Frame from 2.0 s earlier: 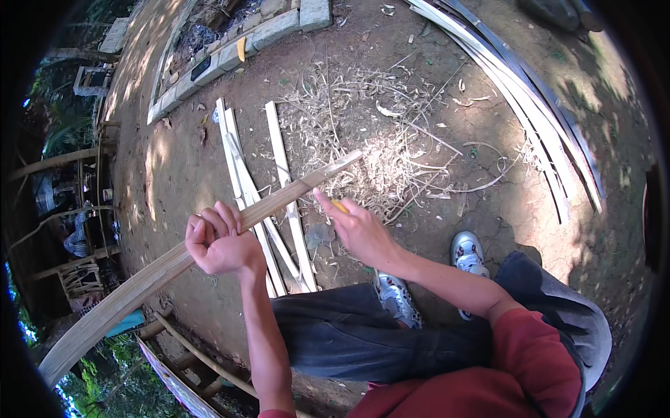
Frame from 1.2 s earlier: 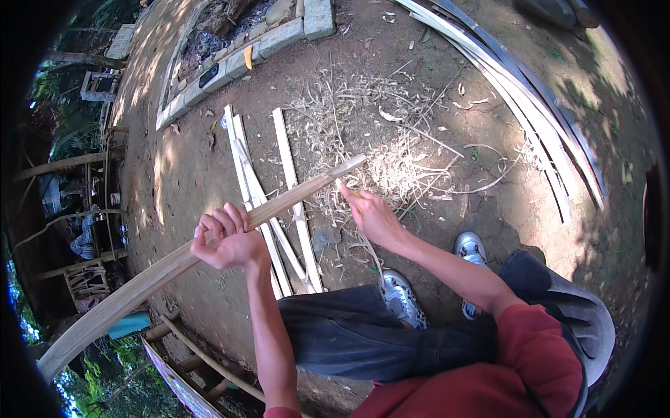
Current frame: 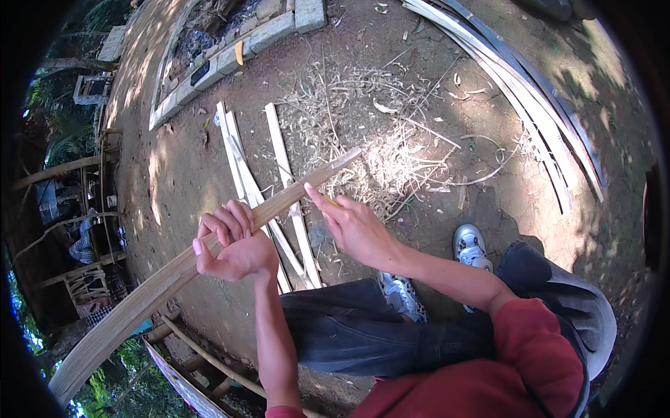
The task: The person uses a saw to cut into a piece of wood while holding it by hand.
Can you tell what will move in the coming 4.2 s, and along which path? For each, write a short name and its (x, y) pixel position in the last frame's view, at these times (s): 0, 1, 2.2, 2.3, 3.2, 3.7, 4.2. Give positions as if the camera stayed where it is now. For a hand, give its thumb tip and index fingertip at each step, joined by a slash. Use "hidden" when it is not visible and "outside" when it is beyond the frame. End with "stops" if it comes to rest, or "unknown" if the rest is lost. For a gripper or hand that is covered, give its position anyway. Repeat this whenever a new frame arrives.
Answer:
yellow-handled knife: (317, 191) (338, 178) (330, 191) (321, 192) (337, 184) (346, 182) (339, 181)
right hand: (337, 216)/(314, 186) (349, 198)/(336, 170) (345, 213)/(328, 185) (341, 218)/(323, 189) (351, 210)/(332, 182) (357, 208)/(340, 179) (352, 203)/(337, 175)

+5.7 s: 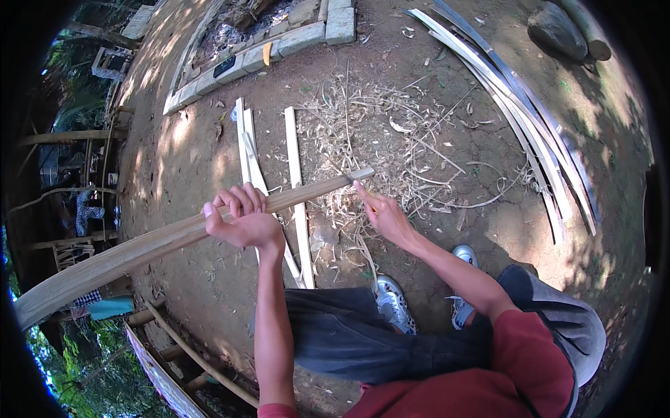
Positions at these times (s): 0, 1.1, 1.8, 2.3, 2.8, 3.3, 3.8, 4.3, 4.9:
yellow-handled knife: (358, 186) (355, 180) (351, 179) (345, 184) (335, 194) (357, 184) (345, 186) (345, 188) (339, 191)
left hand: (200, 206)/(230, 214) (197, 197)/(230, 201) (204, 198)/(232, 206) (204, 198)/(230, 208) (199, 197)/(227, 207) (198, 192)/(223, 204) (196, 195)/(222, 206) (194, 194)/(220, 205) (198, 191)/(224, 202)
right hand: (361, 210)/(350, 184) (366, 200)/(359, 170) (361, 204)/(351, 178) (361, 205)/(347, 177) (354, 219)/(339, 190) (365, 207)/(353, 182) (354, 208)/(342, 180) (365, 206)/(351, 182) (359, 207)/(349, 181)

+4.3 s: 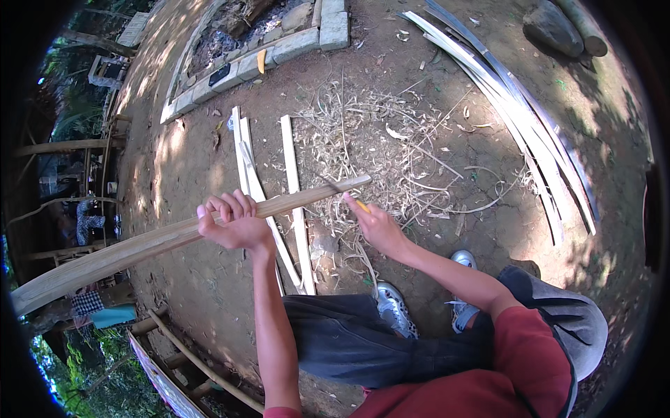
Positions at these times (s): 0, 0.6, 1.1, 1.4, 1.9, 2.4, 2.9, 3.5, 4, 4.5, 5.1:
long bamboo strip: (262, 209) (262, 209) (265, 209) (268, 207) (266, 208) (266, 212) (265, 208) (276, 205) (287, 204) (292, 211) (295, 208)
yellow-handled knife: (345, 194) (339, 197) (360, 191) (365, 188) (354, 191) (357, 193) (356, 193) (337, 194) (349, 187) (335, 195) (343, 190)
left hand: (193, 208)/(220, 218) (198, 205)/(224, 214) (199, 207)/(226, 216) (202, 206)/(227, 216) (202, 204)/(226, 217) (201, 206)/(228, 215) (205, 201)/(229, 212) (213, 199)/(237, 214) (226, 197)/(246, 215) (237, 203)/(256, 225) (232, 201)/(253, 221)

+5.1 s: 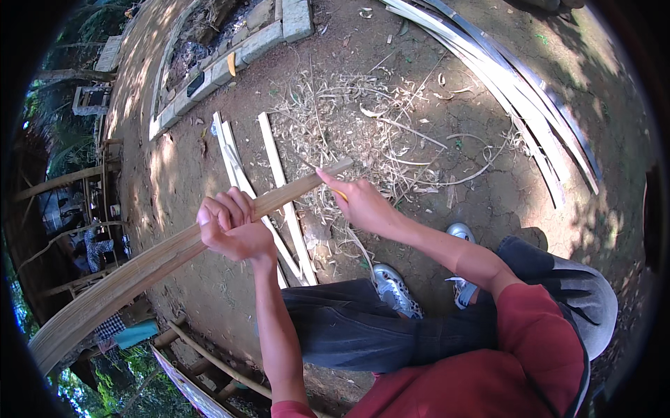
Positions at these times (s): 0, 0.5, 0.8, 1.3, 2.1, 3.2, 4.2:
yellow-handled knife: (323, 177) (342, 168) (340, 170) (338, 168) (333, 174) (334, 171) (339, 171)
left hand: (198, 209)/(224, 224) (203, 203)/(229, 219) (208, 206)/(234, 222) (194, 210)/(222, 223) (201, 212)/(226, 227) (209, 217)/(233, 234) (206, 219)/(231, 233)
right hand: (343, 199)/(324, 175) (352, 190)/(336, 167) (348, 189)/(336, 165) (353, 191)/(334, 167) (343, 190)/(333, 164) (347, 185)/(336, 162) (355, 185)/(344, 162)

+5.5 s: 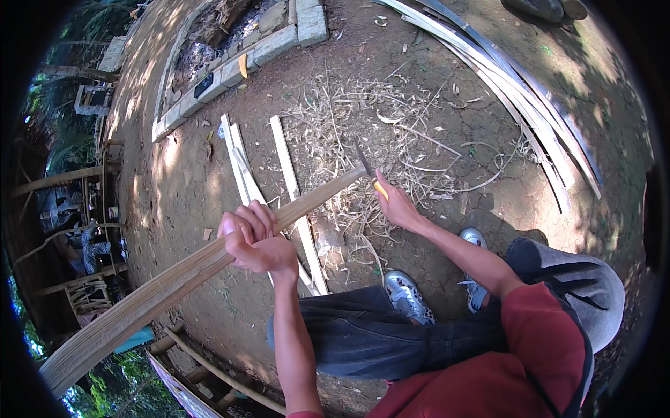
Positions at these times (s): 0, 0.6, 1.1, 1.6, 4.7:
long bamboo strip: (282, 217) (253, 213) (272, 220) (279, 223) (225, 156)
yellow-handled knife: (372, 173) (335, 185) (339, 186) (342, 183) (444, 116)
left hand: (219, 224)/(244, 239) (194, 207)/(215, 225) (220, 209)/(240, 231) (224, 223)/(246, 241) (202, 130)/(209, 147)
right hand: (375, 192)/(376, 169) (350, 207)/(339, 176) (359, 209)/(344, 181) (357, 209)/(339, 182) (453, 133)/(451, 134)

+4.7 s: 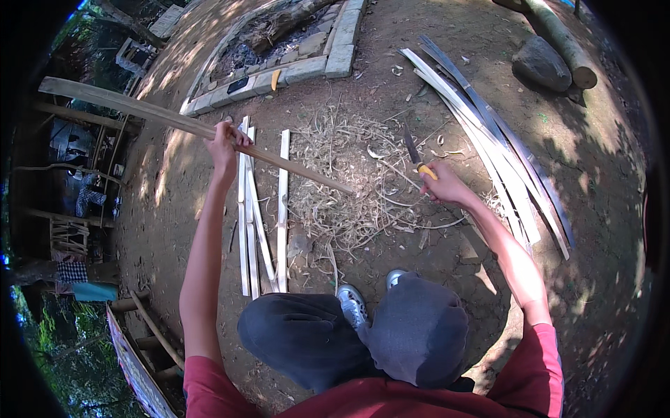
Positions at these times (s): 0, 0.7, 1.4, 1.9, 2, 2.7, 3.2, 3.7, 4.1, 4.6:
long bamboo strip: (239, 144) (243, 197) (264, 202) (269, 211) stops
yellow-handled knife: (417, 159) (356, 199) (324, 206) (322, 207) (323, 208) (317, 213) (328, 203) (324, 207) (332, 202) (323, 209)
left hand: (228, 120)/(230, 134) (230, 179)/(237, 194) (222, 195)/(231, 213) (221, 206)/(233, 222) (224, 206)/(236, 223) (223, 208)/(234, 224) (224, 206)/(234, 223) (228, 207)/(239, 224) stops
right hand: (421, 174)/(421, 176) (365, 217)/(363, 214) (338, 219)/(345, 219) (338, 227)/(330, 206) (341, 233)/(330, 206) (338, 235)/(323, 206) (339, 227)/(326, 200) (336, 233)/(324, 206) (336, 224)/(326, 199) (339, 224)/(327, 200)

